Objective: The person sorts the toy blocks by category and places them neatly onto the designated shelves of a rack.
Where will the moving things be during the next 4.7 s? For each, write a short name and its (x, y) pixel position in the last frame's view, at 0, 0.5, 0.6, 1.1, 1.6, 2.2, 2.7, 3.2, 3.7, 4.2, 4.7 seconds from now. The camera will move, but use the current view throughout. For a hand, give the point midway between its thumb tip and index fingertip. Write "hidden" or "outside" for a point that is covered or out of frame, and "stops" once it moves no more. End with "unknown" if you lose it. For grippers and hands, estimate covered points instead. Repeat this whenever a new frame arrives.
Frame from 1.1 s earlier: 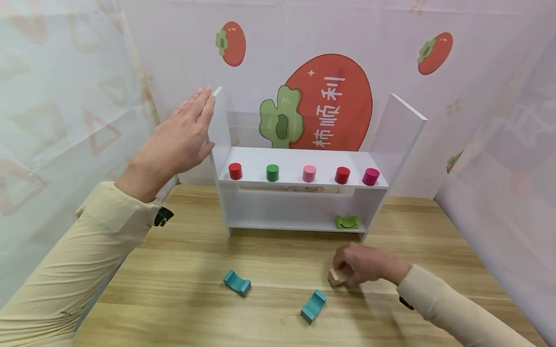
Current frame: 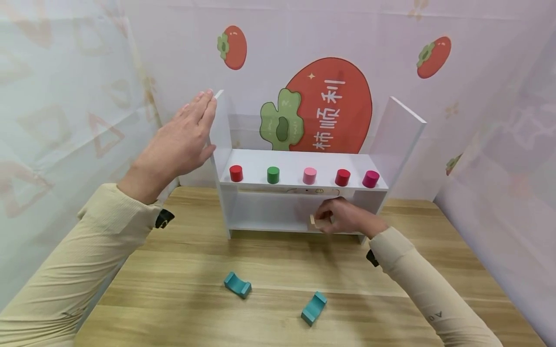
teal arch block: (314, 307) (314, 307) (314, 307) (314, 307) (314, 307) (314, 307) (313, 309) (305, 294) (292, 247) (292, 223) (290, 221)
right hand: (319, 227) (317, 227) (317, 226) (316, 226) (316, 238) (318, 300) (317, 314) (308, 296) (294, 251) (292, 227) (291, 225)

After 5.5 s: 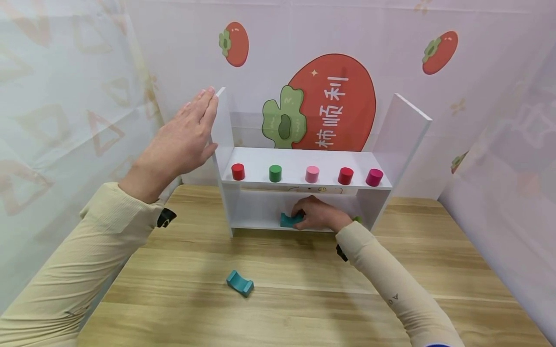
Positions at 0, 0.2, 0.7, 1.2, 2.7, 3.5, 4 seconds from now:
teal arch block: (240, 283) (240, 283) (240, 283) (240, 283) (238, 281) (246, 243) (252, 221)
right hand: (291, 225) (291, 224) (284, 224) (268, 250) (242, 289) (250, 246) (255, 221)

